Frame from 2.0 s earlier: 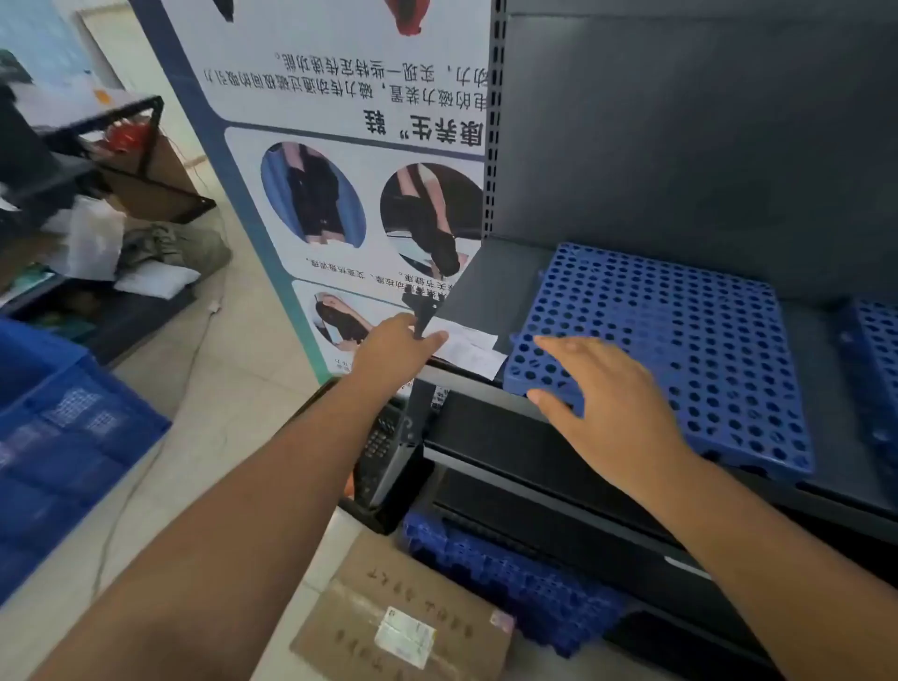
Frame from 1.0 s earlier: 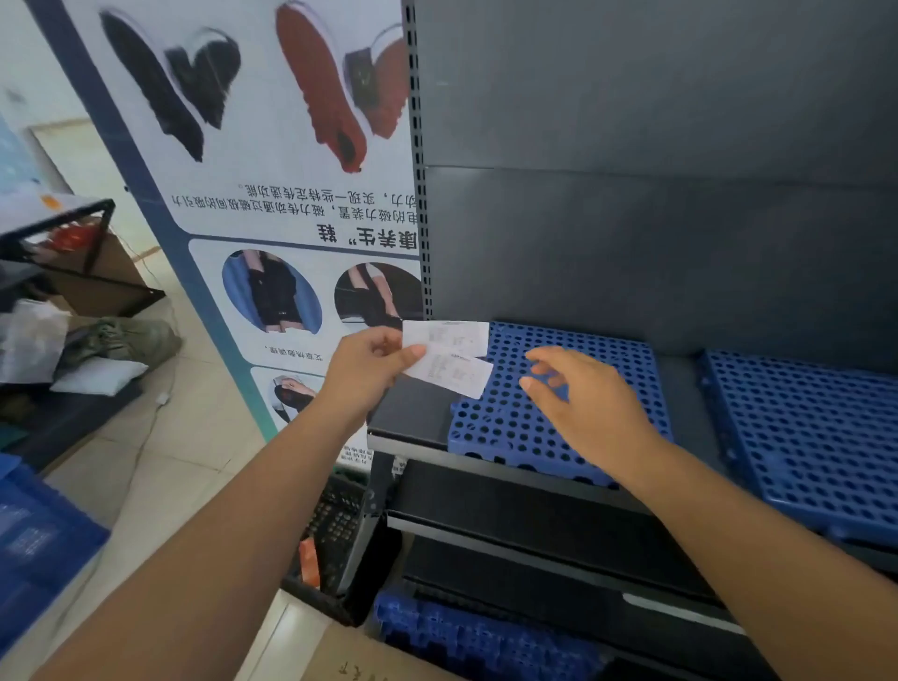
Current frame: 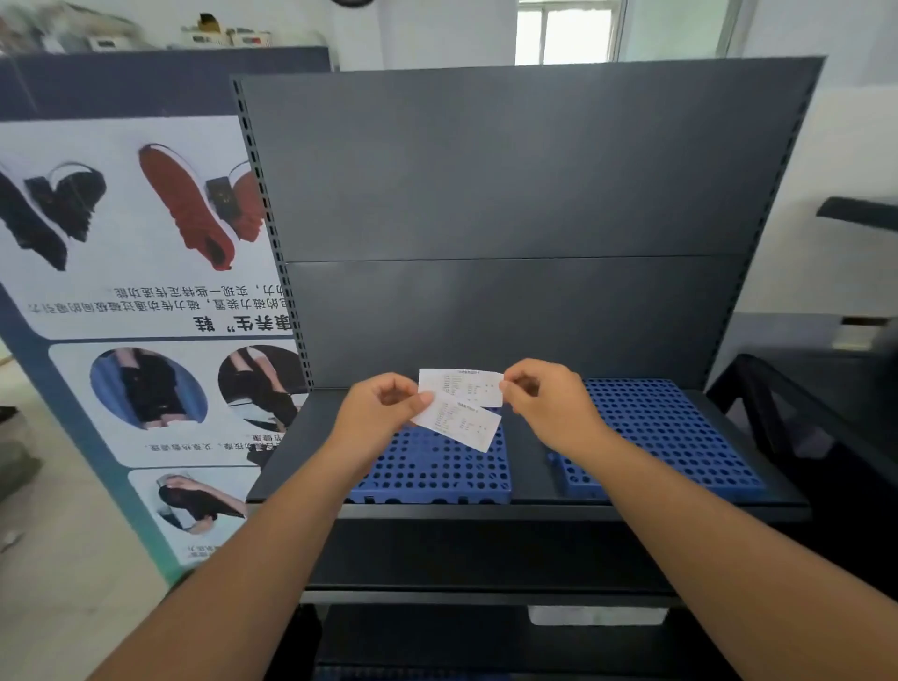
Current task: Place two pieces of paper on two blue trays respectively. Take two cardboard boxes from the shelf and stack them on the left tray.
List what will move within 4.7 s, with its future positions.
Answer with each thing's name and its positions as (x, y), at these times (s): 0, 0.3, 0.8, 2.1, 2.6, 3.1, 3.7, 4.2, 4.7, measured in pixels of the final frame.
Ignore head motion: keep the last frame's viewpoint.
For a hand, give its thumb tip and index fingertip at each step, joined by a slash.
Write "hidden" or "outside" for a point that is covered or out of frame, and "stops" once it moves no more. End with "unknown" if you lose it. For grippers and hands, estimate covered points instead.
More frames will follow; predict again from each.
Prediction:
white paper slip: (462, 386) (436, 420) (419, 478) stops
white paper slip: (460, 421) (386, 450) (330, 493) (449, 457) (627, 460) (679, 471) (657, 474) (668, 475) (668, 475)
left hand: (431, 395)/(424, 400) (357, 431)/(351, 437) (304, 477)/(296, 482) (418, 439)/(413, 449) (579, 444)/(576, 450) (631, 472)/(625, 480) (611, 478)/(608, 485) (671, 469)/(676, 462) (881, 466)/(896, 414)
right hand: (502, 382)/(498, 389) (472, 413)/(469, 425) (457, 471)/(464, 490) (477, 443)/(470, 448) (661, 456)/(664, 454) (707, 465)/(711, 474) (686, 463)/(696, 474) (764, 455)/(773, 468) outside

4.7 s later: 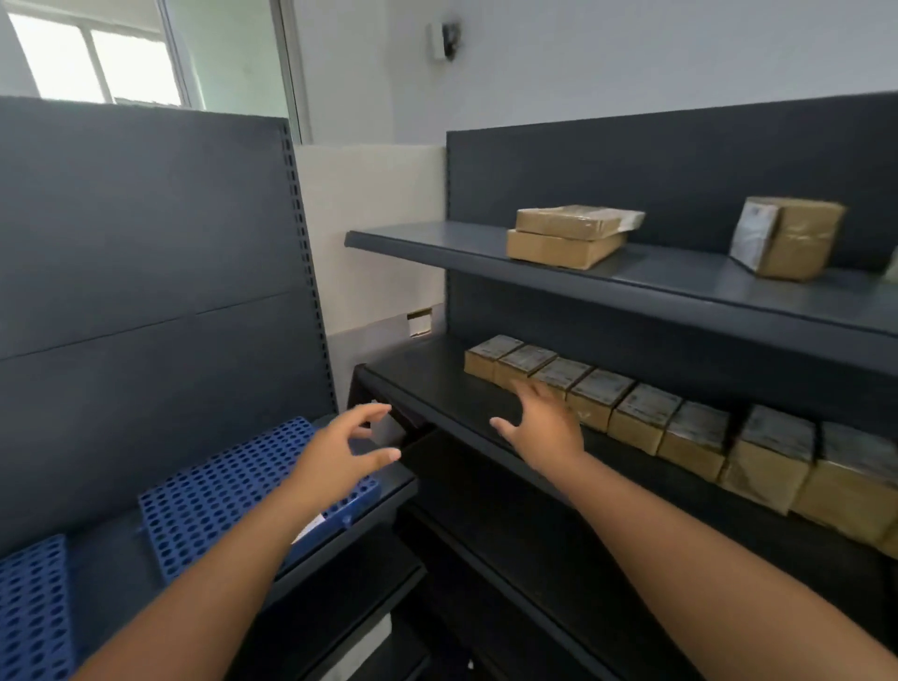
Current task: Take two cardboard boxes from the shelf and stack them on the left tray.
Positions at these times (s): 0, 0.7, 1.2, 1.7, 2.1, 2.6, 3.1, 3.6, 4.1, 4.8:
small labeled cardboard box: (491, 355) (491, 355) (491, 355) (488, 355) (454, 343) (264, 387) outside outside outside outside
small labeled cardboard box: (522, 365) (522, 365) (522, 365) (521, 366) (499, 354) (351, 380) (19, 521) outside outside outside
left hand: (397, 452)/(392, 407) (467, 380)/(456, 340) (480, 376)/(482, 338) (480, 376)/(485, 346) (452, 374)/(450, 339) (277, 430)/(253, 389) outside outside outside (271, 448)/(239, 396)
right hand: (493, 415)/(514, 378) (517, 393)/(534, 357) (507, 387)/(523, 350) (510, 393)/(518, 354) (495, 385)/(497, 343) (355, 423)/(348, 371) (37, 581)/(10, 506) outside outside (331, 449)/(342, 392)

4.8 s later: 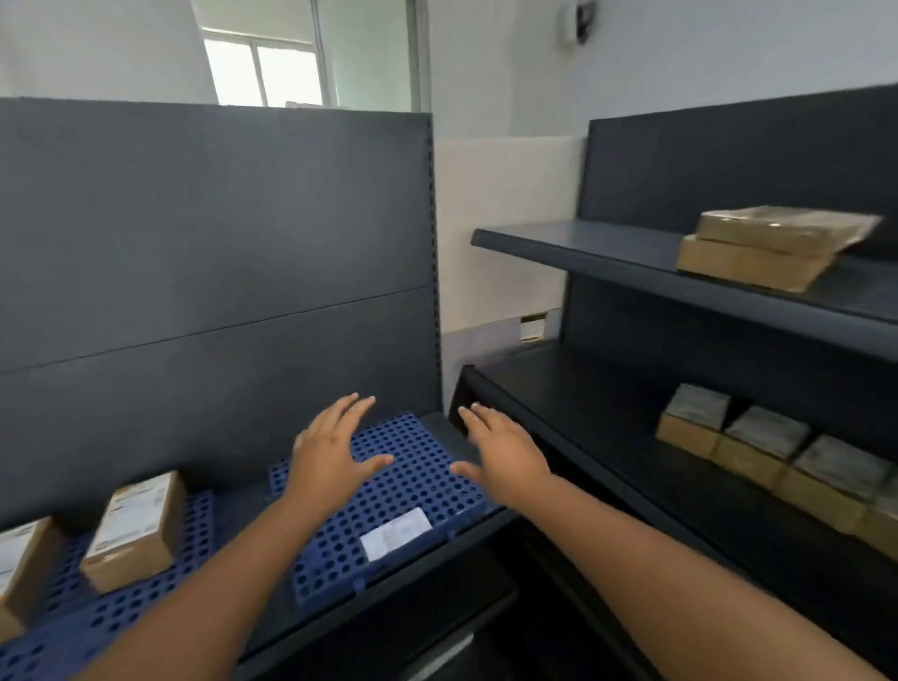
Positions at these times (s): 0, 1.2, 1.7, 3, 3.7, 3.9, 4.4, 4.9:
small labeled cardboard box: (693, 418) (693, 418) (687, 415) (61, 478) outside stops
small labeled cardboard box: (759, 444) (759, 444) (750, 434) (201, 442) (107, 493) (101, 495) (95, 496) (131, 483)
left hand: (393, 450)/(367, 393) (684, 447)/(690, 404) (673, 439)/(680, 408) (68, 539)/(47, 496) outside outside outside (160, 500)/(140, 459)
right hand: (449, 459)/(463, 400) (750, 469)/(772, 427) (750, 471)/(761, 426) (227, 481)/(223, 429) (139, 528)/(139, 478) (136, 530)/(132, 478) (143, 522)/(143, 465) (299, 471)/(304, 413)

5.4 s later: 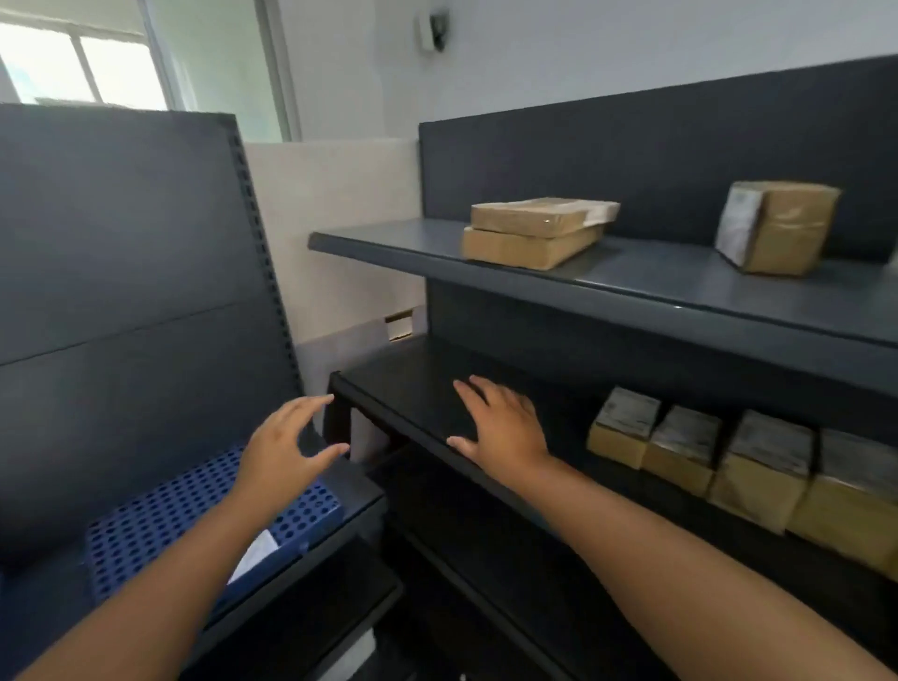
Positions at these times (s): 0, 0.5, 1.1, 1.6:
small labeled cardboard box: (623, 425) (623, 425) (623, 425) (612, 411)
small labeled cardboard box: (682, 447) (682, 447) (682, 447) (667, 433)
left hand: (346, 447)/(333, 399) (556, 450)/(551, 401) (612, 455)/(617, 411) (597, 447)/(602, 401)
right hand: (448, 435)/(459, 377) (659, 462)/(674, 412) (685, 487)/(697, 437) (678, 480)/(676, 428)

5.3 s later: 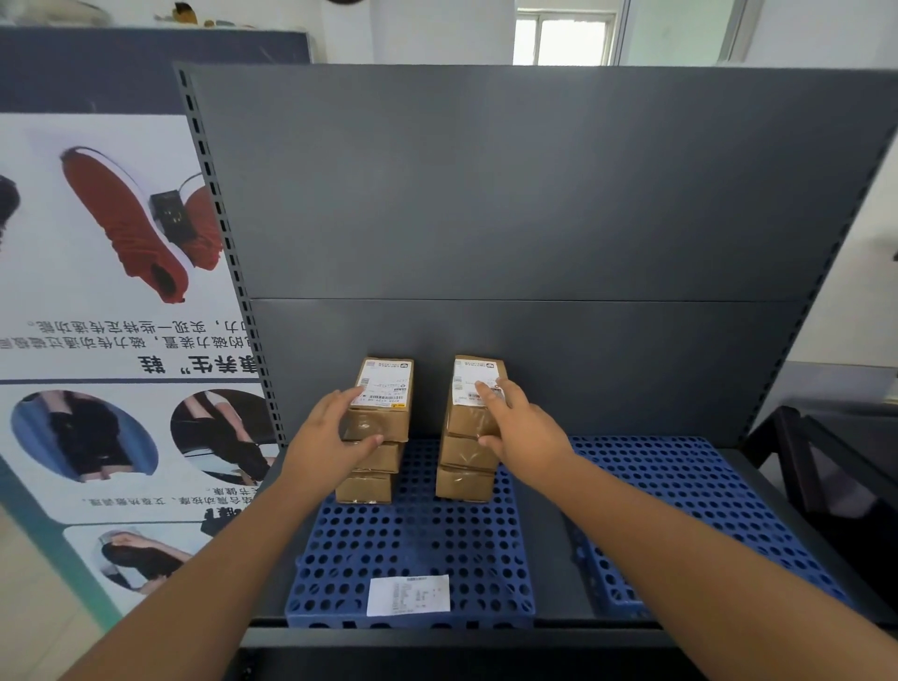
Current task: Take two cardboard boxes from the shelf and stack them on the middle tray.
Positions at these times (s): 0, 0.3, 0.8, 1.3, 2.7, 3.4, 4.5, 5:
taller labeled cardboard box: hidden hidden hidden hidden hidden outside (655, 431) (665, 434)
taller labeled cardboard box: hidden hidden hidden hidden hidden outside (708, 434) (715, 437)
left hand: (381, 433)/(361, 383) (384, 428)/(364, 381) (635, 448)/(617, 382) outside unknown
right hand: (481, 432)/(483, 376) (504, 435)/(510, 375) (773, 494)/(793, 420) outside unknown

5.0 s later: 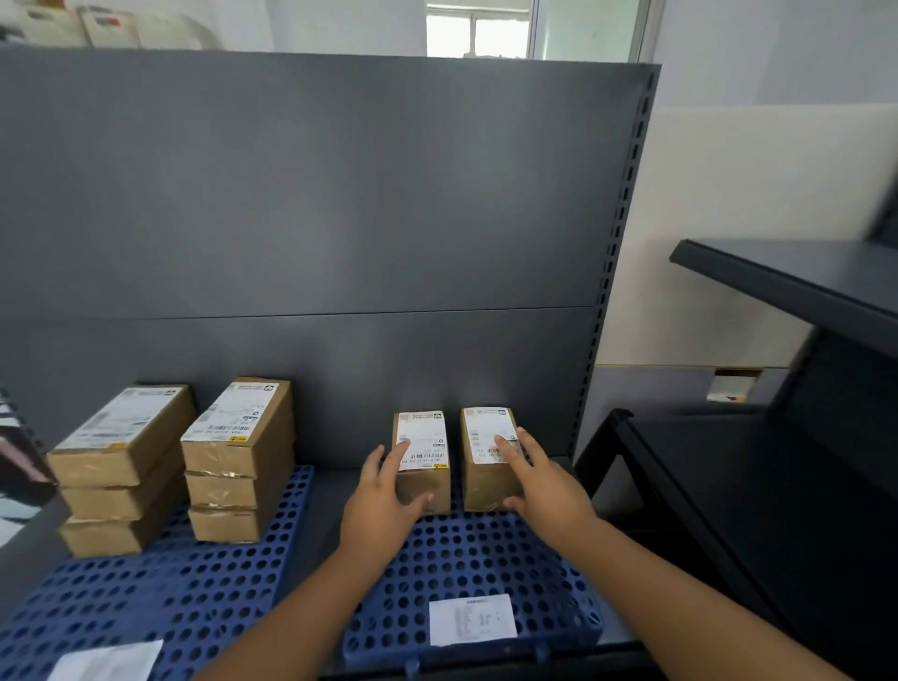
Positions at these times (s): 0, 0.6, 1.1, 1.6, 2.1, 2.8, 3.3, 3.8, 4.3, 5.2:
taller labeled cardboard box: (422, 459) (412, 489) stops
taller labeled cardboard box: (490, 456) (483, 480) stops
taller labeled cardboard box: hidden hidden hidden hidden hidden hidden hidden (559, 483) (408, 398) (415, 415)
taller labeled cardboard box: hidden hidden hidden hidden hidden hidden hidden (702, 543) (505, 394) (489, 408)
left hand: (430, 493)/(404, 439) (664, 575)/(660, 487) outside unknown
right hand: (505, 495)/(501, 433) (713, 589)/(735, 505) outside unknown

